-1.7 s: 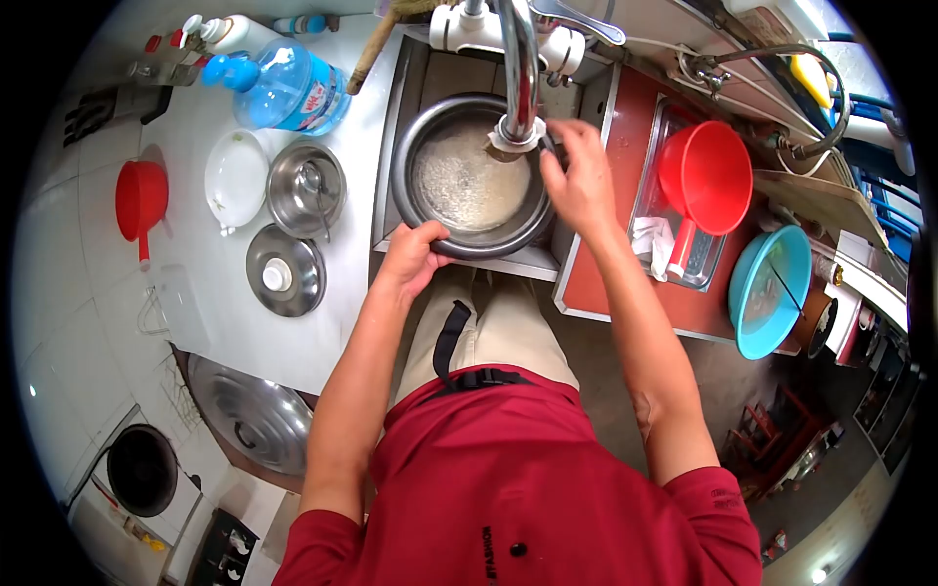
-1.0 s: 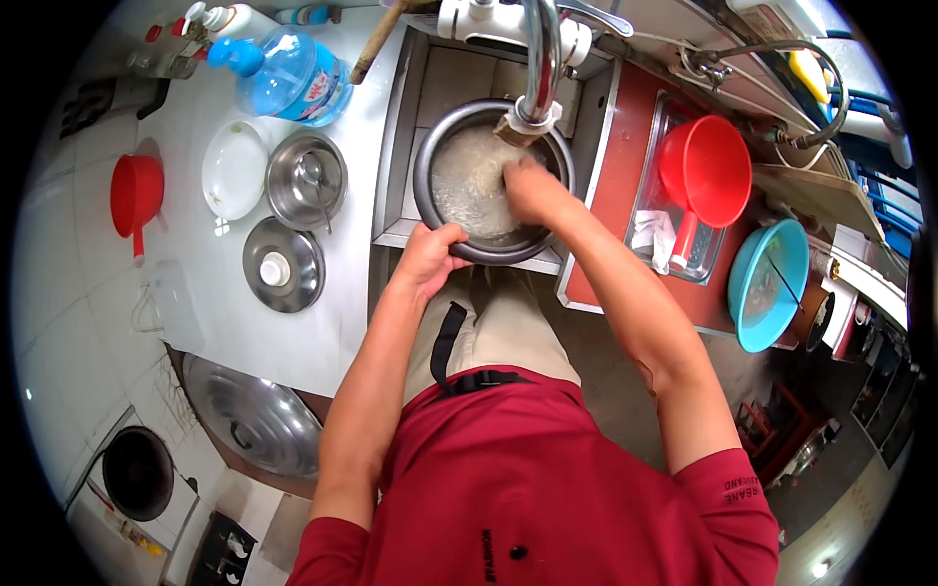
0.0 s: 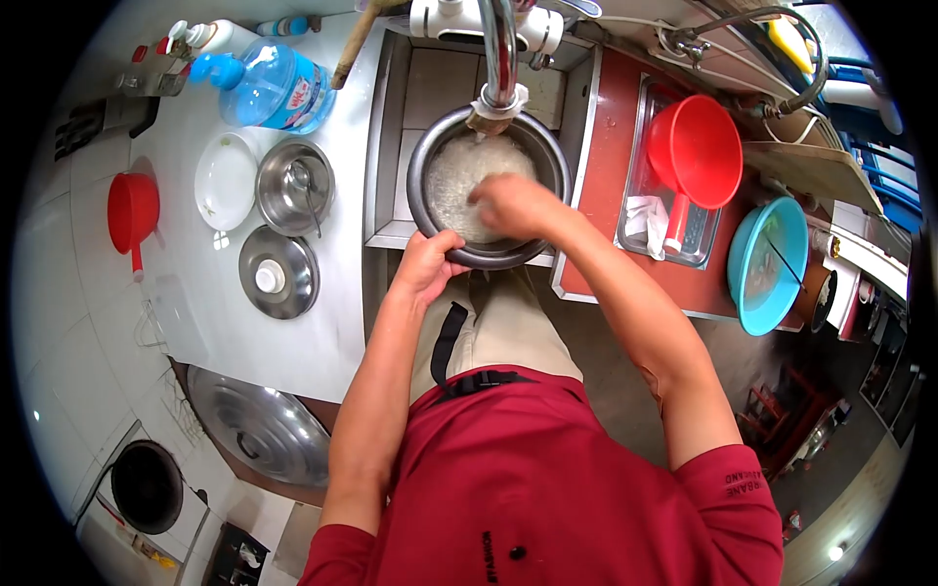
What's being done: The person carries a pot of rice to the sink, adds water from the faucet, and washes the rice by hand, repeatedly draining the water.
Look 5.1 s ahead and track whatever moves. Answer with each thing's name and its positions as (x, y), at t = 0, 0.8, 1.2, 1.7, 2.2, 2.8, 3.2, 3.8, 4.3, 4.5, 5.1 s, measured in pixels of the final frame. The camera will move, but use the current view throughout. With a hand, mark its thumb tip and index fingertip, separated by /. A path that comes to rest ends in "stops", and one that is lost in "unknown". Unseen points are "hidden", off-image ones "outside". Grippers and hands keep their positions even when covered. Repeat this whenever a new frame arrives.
dark metal rice pot: (488, 186) (493, 181) (500, 184) (492, 178) (499, 186) (475, 180) (467, 204) (456, 241) (472, 228) (472, 229) (461, 240)
left hand: (459, 237)/(463, 228) (465, 236)/(471, 224) (471, 235)/(474, 221) (465, 227)/(470, 217) (467, 241)/(472, 230) (445, 228)/(452, 217) (431, 257)/(436, 246) (434, 300)/(434, 284) (435, 279)/(442, 272) (440, 279)/(445, 275) (427, 272)/(423, 266)
right hand: (489, 215)/(477, 199) (492, 167)/(490, 150) (464, 219)/(451, 208) (498, 207)/(496, 186) (485, 175)/(479, 146) (515, 166)/(508, 138) (520, 134)/(503, 127) (483, 61)/(469, 80) (522, 151)/(496, 145) (519, 157)/(493, 151) (518, 164)/(486, 163)

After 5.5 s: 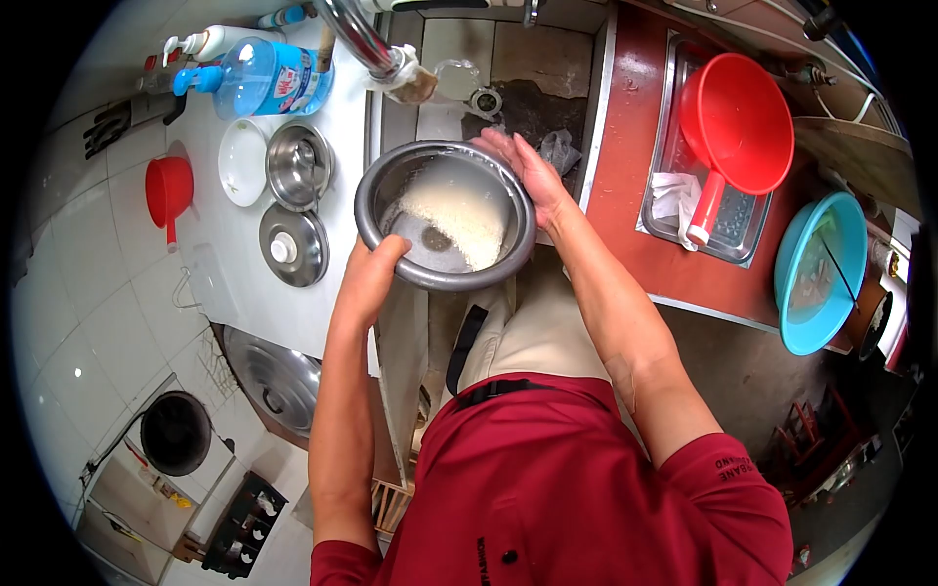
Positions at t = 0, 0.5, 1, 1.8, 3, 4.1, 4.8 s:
dark metal rice pot: (446, 215) (448, 211) (453, 206) (461, 198) (455, 127) (447, 140) (463, 117)
left hand: (402, 236)/(406, 239) (409, 222)/(412, 221) (414, 207)/(412, 213) (421, 190)/(413, 193) (414, 193)/(425, 185) (415, 201)/(427, 195) (413, 171)/(406, 154)
right hand: (517, 132)/(482, 134) (521, 132)/(483, 135) (528, 130)/(486, 134) (534, 122)/(488, 129) (503, 50)/(488, 41) (431, 110)/(431, 85) (512, 165)/(509, 155)

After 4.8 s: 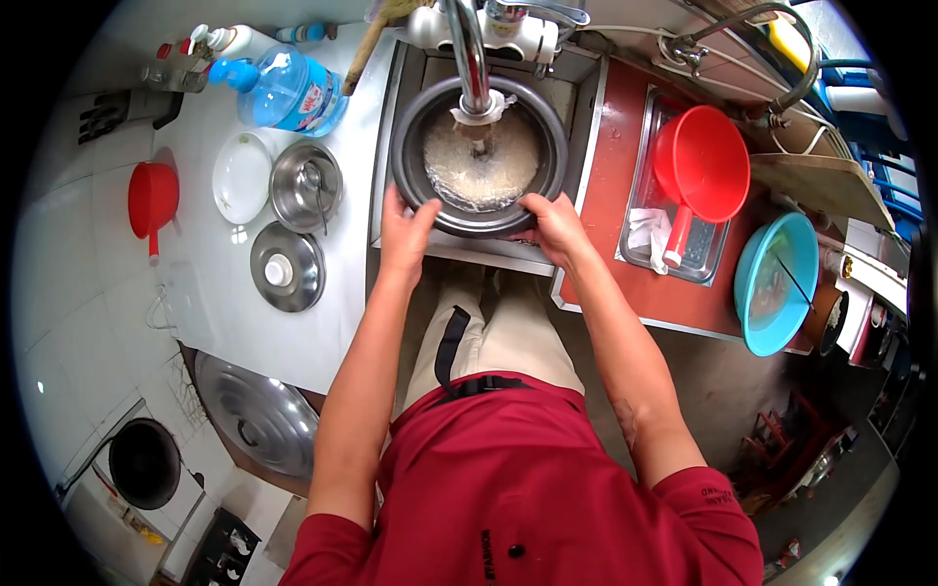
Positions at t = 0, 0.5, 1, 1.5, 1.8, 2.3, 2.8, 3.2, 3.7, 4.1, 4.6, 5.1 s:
dark metal rice pot: (479, 155) (500, 176) (492, 164) (487, 176) (479, 171) (495, 169) (508, 179) (503, 181) (501, 184) (508, 181) (503, 166) (505, 166)
left hand: (432, 200)/(422, 184) (499, 93)/(500, 116) (456, 204)/(462, 203) (463, 227)/(466, 217) (452, 219)/(456, 208) (467, 219)/(471, 211) (475, 230)/(481, 220) (472, 234)/(476, 225) (465, 237)/(470, 228) (473, 232)/(479, 219) (466, 215)/(470, 207) (470, 214)/(473, 207)
right hand: (520, 200)/(514, 192) (536, 220)/(529, 211) (535, 201)/(527, 204) (500, 161)/(511, 141) (452, 209)/(440, 200) (456, 189)/(447, 174) (480, 170)/(477, 156) (525, 190)/(519, 181) (513, 231)/(512, 230) (478, 170)/(473, 155) (470, 160)/(454, 147) (476, 209)/(480, 182)

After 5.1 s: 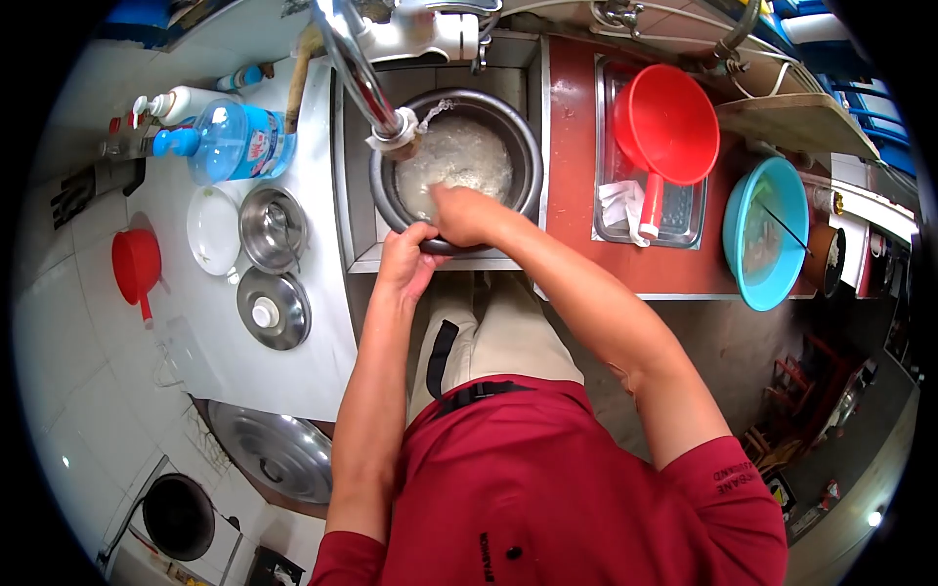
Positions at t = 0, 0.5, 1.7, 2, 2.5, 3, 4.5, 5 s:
dark metal rice pot: (456, 171) (429, 182) (432, 245) (425, 265) (422, 268) (414, 268) (413, 249) (415, 248)
left hand: (430, 226)/(432, 219) (403, 241)/(410, 227) (403, 299)/(409, 287) (394, 317)/(399, 307) (383, 314)/(390, 312) (370, 294)/(372, 294) (365, 232)/(360, 257) (364, 219)/(357, 255)
right hand: (437, 219)/(438, 191) (497, 96)/(493, 59) (474, 102)/(480, 50) (482, 159)/(459, 159) (454, 168)/(423, 174) (463, 159)/(421, 170) stops

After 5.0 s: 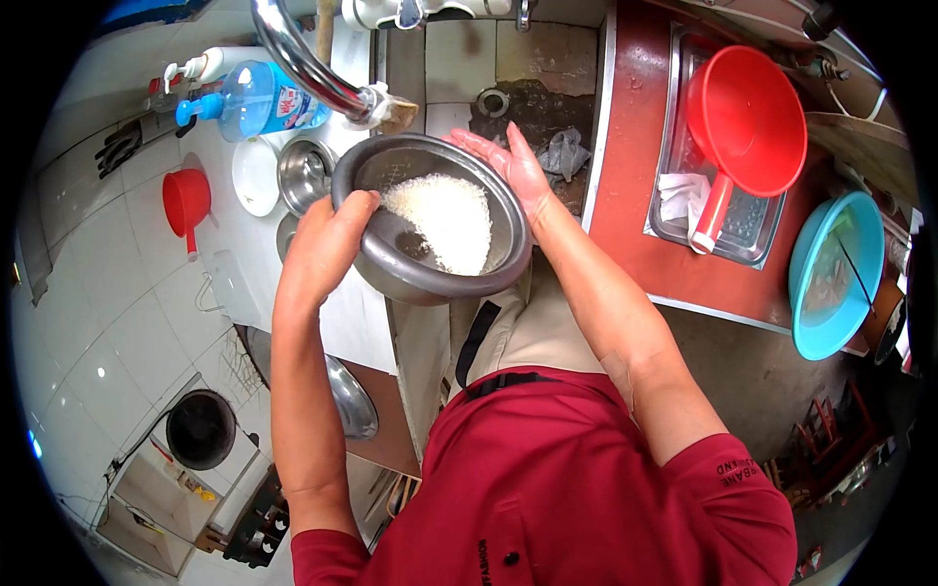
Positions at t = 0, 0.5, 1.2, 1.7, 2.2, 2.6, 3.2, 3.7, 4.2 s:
dark metal rice pot: (432, 218) (434, 217) (472, 191) (445, 158) (423, 167) (449, 166) (464, 141) (446, 138) (455, 170)
chrome faucet lever: (409, 12) (409, 12) (409, 12) outside outside stops
left hand: (363, 192)/(364, 223) (368, 188)/(362, 219) (449, 250)/(468, 241) (418, 221)/(436, 214) (410, 224)/(429, 218) (427, 222)/(444, 215) (443, 200)/(458, 195) (433, 196)/(445, 193) (448, 233)/(461, 227)
right hand: (512, 119)/(451, 135) (515, 121)/(452, 134) (454, 69)/(451, 71) outside (567, 55)/(553, 58) (472, 89)/(463, 104) (527, 119)/(534, 71) (536, 130)/(552, 92) (510, 117)/(512, 139)

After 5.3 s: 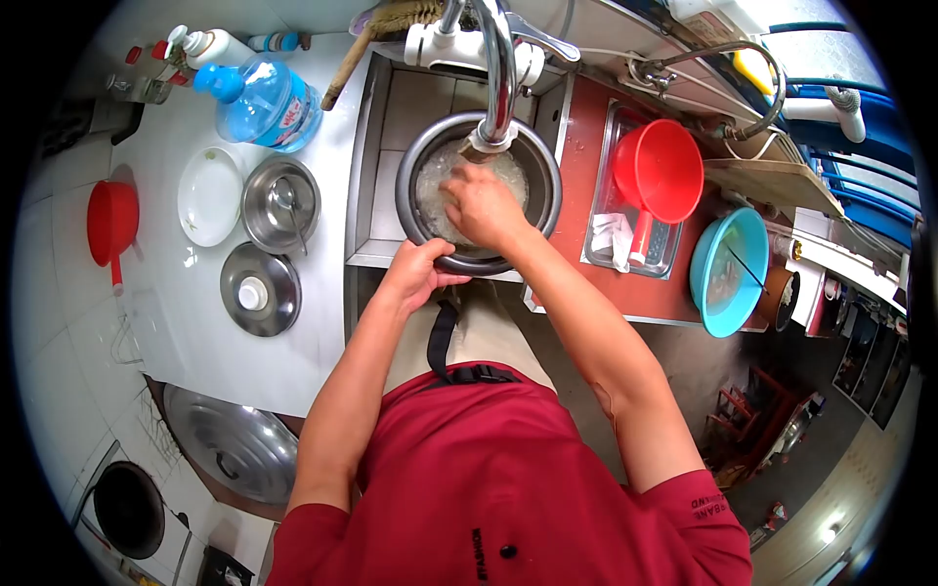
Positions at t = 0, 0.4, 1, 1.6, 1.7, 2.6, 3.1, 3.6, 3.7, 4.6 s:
dark metal rice pot: (478, 193) (480, 197) (461, 214) (449, 200) (454, 195) (446, 197) (456, 202) (457, 195) (456, 195) (467, 249)
left hand: (451, 245)/(458, 237) (449, 246)/(456, 238) (433, 267)/(440, 261) (423, 253)/(431, 247) (429, 251)/(437, 246) (419, 246)/(427, 241) (432, 256)/(442, 250) (431, 250)/(440, 241) (430, 250)/(439, 240) (432, 304)/(441, 295)
right hand: (450, 209)/(444, 183) (440, 229)/(442, 221) (525, 160)/(520, 138) (564, 111)/(577, 74) (568, 68)/(589, 31) (578, 66)/(594, 41) (460, 217)/(448, 202) (565, 66)/(571, 41) (560, 77)/(562, 51) (466, 248)/(461, 219)

